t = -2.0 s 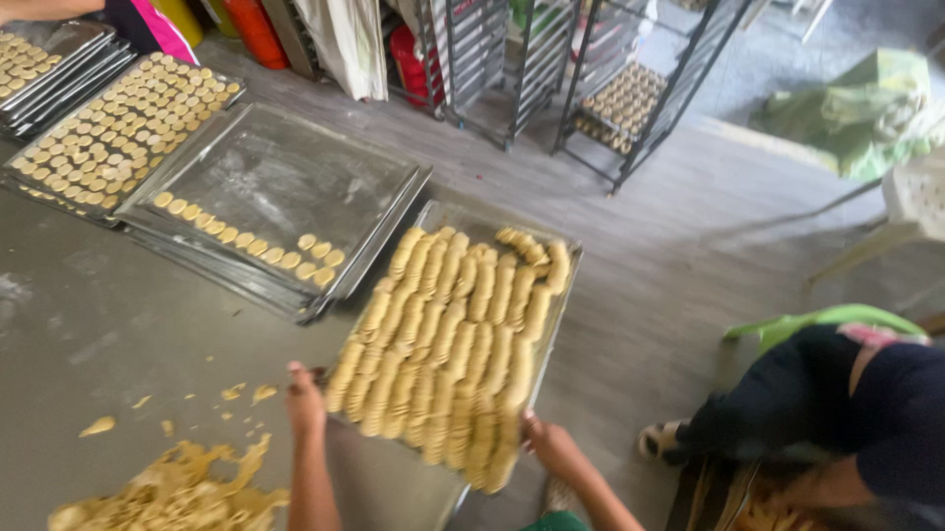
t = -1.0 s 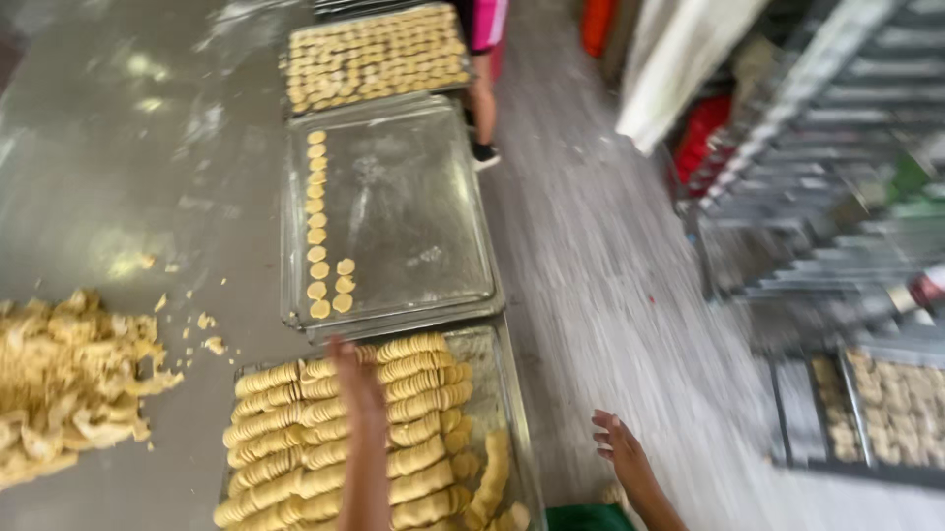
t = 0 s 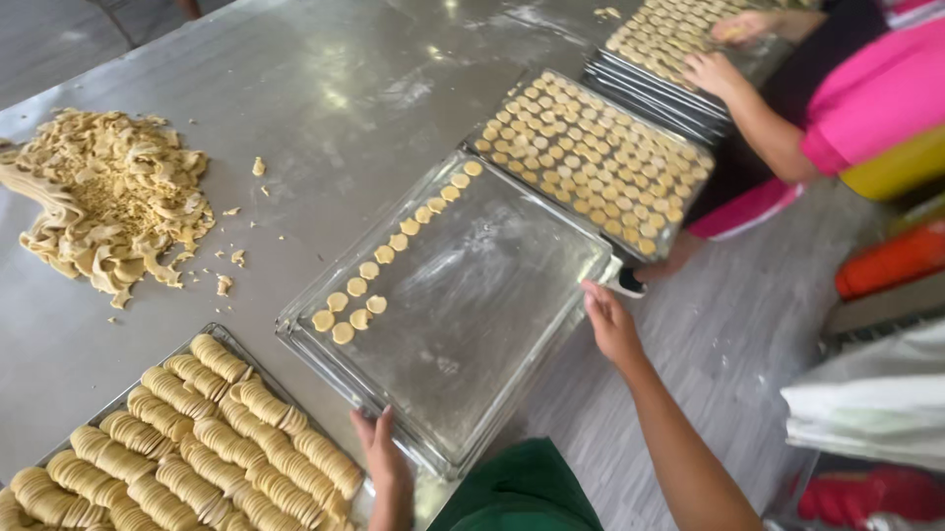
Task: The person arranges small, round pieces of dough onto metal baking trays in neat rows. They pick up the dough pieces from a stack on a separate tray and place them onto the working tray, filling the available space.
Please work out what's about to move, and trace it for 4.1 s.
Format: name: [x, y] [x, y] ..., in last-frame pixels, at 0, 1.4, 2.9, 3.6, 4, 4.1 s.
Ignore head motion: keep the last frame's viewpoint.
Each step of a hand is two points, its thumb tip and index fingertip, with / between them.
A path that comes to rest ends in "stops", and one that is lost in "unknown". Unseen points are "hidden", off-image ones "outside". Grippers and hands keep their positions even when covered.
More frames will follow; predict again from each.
metal baking tray with rows of dough rounds: [450, 307] [448, 349] stops
small stack of dough rounds: hidden hidden [390, 334] [390, 317] [408, 312] [413, 309]
left hand: [387, 414]/[363, 403] outside [347, 396]/[327, 382] [382, 351]/[365, 341] [380, 350]/[361, 343] [383, 341]/[369, 342]
right hand: [589, 297]/[584, 284] [527, 228]/[526, 212] [392, 349]/[381, 329] [391, 329]/[380, 307] [408, 323]/[402, 303] [412, 318]/[405, 300]

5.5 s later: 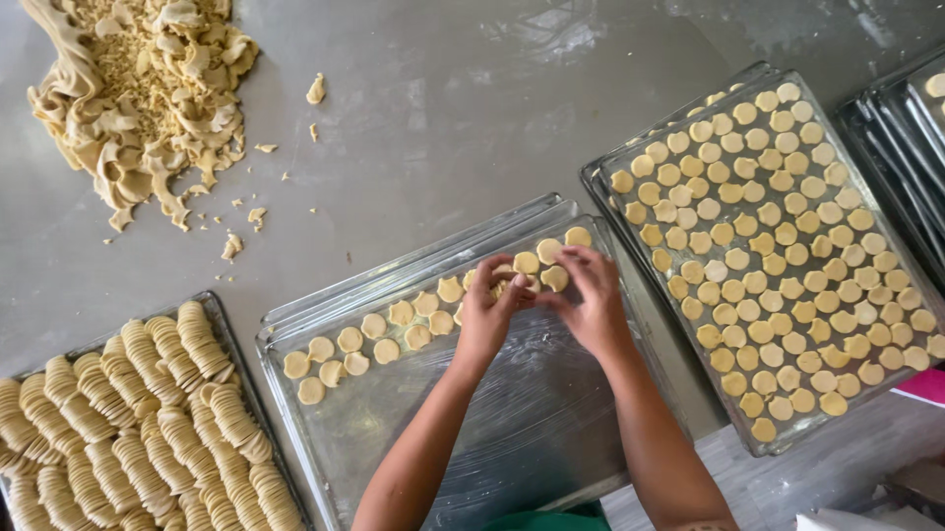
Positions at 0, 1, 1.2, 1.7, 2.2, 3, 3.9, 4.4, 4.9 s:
small stack of dough rounds: [529, 288] [593, 250] [533, 299] [326, 443] [311, 398] hidden hidden hidden hidden
small stack of dough rounds: hidden hidden hidden [237, 530] [269, 508] [385, 408] [463, 340] [505, 309] [566, 301]
left hand: [527, 281]/[514, 256] [311, 461]/[302, 447] outside outside/[230, 510] [291, 529]/[253, 496] [398, 416]/[390, 372] [445, 365]/[430, 335] [503, 329]/[488, 296] [544, 322]/[531, 295]
right hand: [539, 295]/[550, 259] [588, 260]/[597, 248] [528, 301]/[534, 301] [326, 451]/[322, 429] [323, 400]/[313, 384] [410, 419]/[392, 390] [463, 350]/[459, 327] [504, 316]/[505, 291] [560, 302]/[568, 291]

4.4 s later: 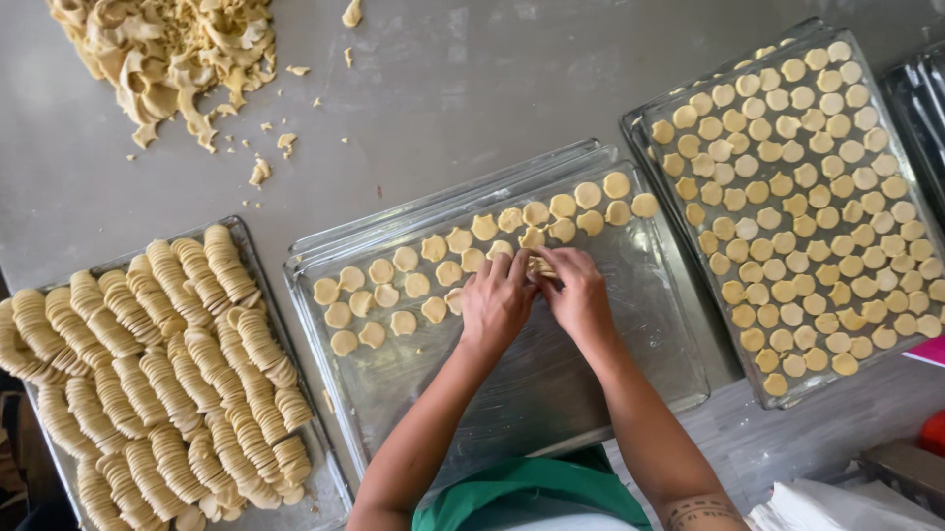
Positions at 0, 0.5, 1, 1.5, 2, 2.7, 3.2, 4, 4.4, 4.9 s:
small stack of dough rounds: [540, 267] [602, 264] [634, 251] [430, 371] [331, 379] [400, 356] [408, 347] hidden hidden hidden
small stack of dough rounds: hidden hidden hidden outside outside outside [178, 516] [313, 430] [434, 420] [507, 344]
left hand: [536, 288]/[524, 253] [576, 284]/[567, 256] [614, 272]/[609, 249] [421, 347]/[378, 306] [327, 394]/[298, 376] [406, 369]/[384, 344] [201, 524]/outside [291, 489]/[276, 442] [427, 444]/[420, 387] [482, 366]/[477, 341]
right hand: [538, 275]/[543, 249] [595, 265]/[605, 253] [625, 254]/[640, 234] [438, 378]/[420, 353] [338, 385]/[323, 369] [408, 359]/[403, 348] [407, 348]/[404, 339] [301, 476]/[282, 437] [428, 453]/[406, 425] [502, 367]/[499, 341]

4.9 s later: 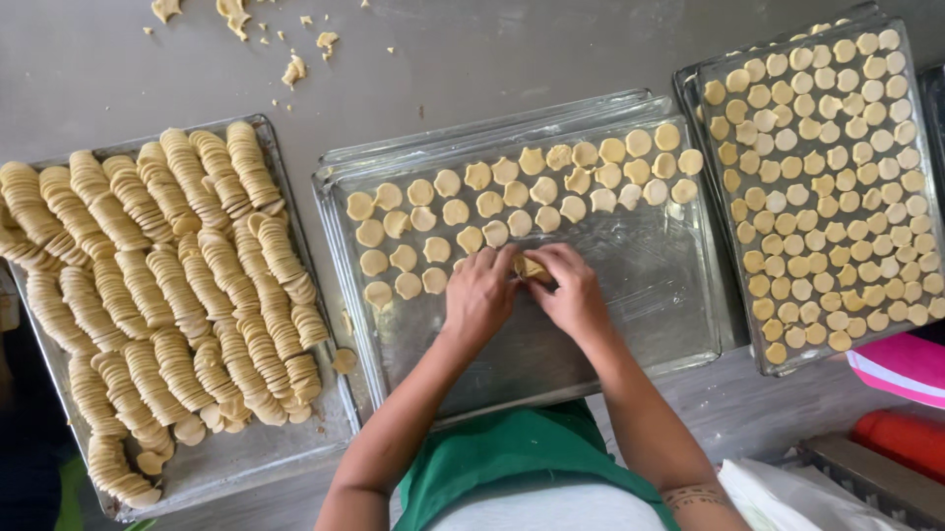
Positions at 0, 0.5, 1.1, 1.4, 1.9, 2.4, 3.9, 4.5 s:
small stack of dough rounds: [533, 267] [573, 258] [573, 251] [587, 239] [617, 238] [625, 231] [662, 210] [353, 367]
left hand: [511, 281]/[508, 255] [544, 266]/[541, 238] [571, 253]/[570, 231] [587, 251]/[586, 220] [630, 245]/[627, 212] [639, 239]/[639, 207] [395, 281]/[411, 275] [286, 366]/[309, 328]
right hand: [532, 282]/[533, 253] [570, 262]/[577, 233] [584, 260]/[586, 228] [602, 248]/[610, 217] [646, 238]/[653, 218] [648, 235]/[655, 219] [653, 212]/[662, 203] [314, 404]/[290, 375]

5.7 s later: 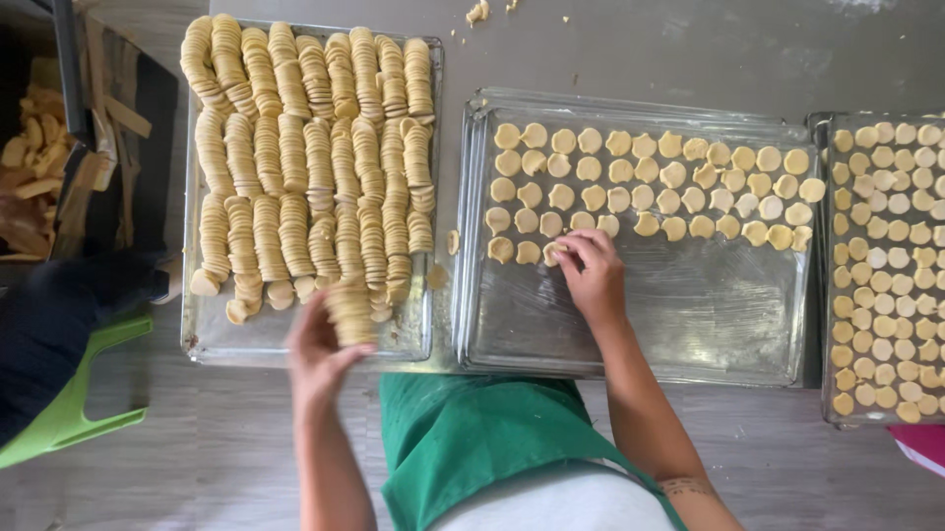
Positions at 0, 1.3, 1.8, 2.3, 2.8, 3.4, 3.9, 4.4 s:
small stack of dough rounds: [350, 314] [623, 279] [669, 283] [690, 276] [718, 278] [753, 315] [794, 279] hidden
left hand: [374, 347]/[341, 288] [597, 280]/[597, 265] [618, 279]/[620, 264] [612, 274]/[618, 261] [721, 299]/[738, 264] [776, 299]/[757, 243] [628, 304]/[629, 280] [238, 309]/[207, 284]
right hand: [553, 253]/[560, 239] [621, 287]/[631, 259] [667, 286]/[685, 265] [691, 276]/[711, 260] [728, 282]/[744, 268] [757, 322]/[782, 294] [787, 287]/[805, 280] unknown

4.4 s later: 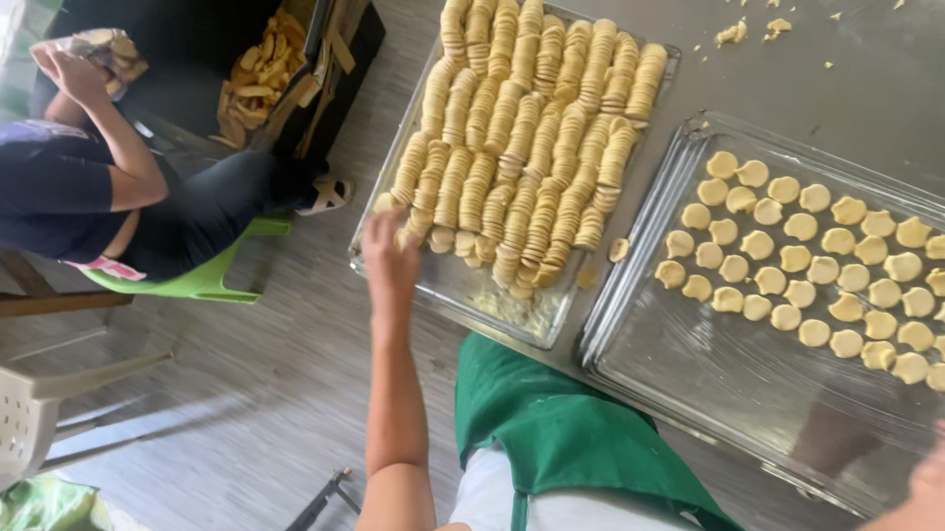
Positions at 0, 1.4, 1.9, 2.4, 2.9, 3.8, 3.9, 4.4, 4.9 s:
small stack of dough rounds: hidden [753, 332] [813, 358] [843, 373] [869, 376] hidden hidden hidden hidden
few loose dough rounds: hidden [418, 232] [418, 232] [418, 232] [418, 232] [415, 239] [416, 235] [479, 248] [589, 230]
left hand: [420, 239]/[407, 208] [716, 339]/[727, 315] [813, 366]/[799, 293] [807, 377]/[833, 351] [815, 361]/[830, 342] [425, 249]/[405, 227] [421, 242]/[404, 224] [488, 252]/[474, 240] [586, 225]/[595, 215]

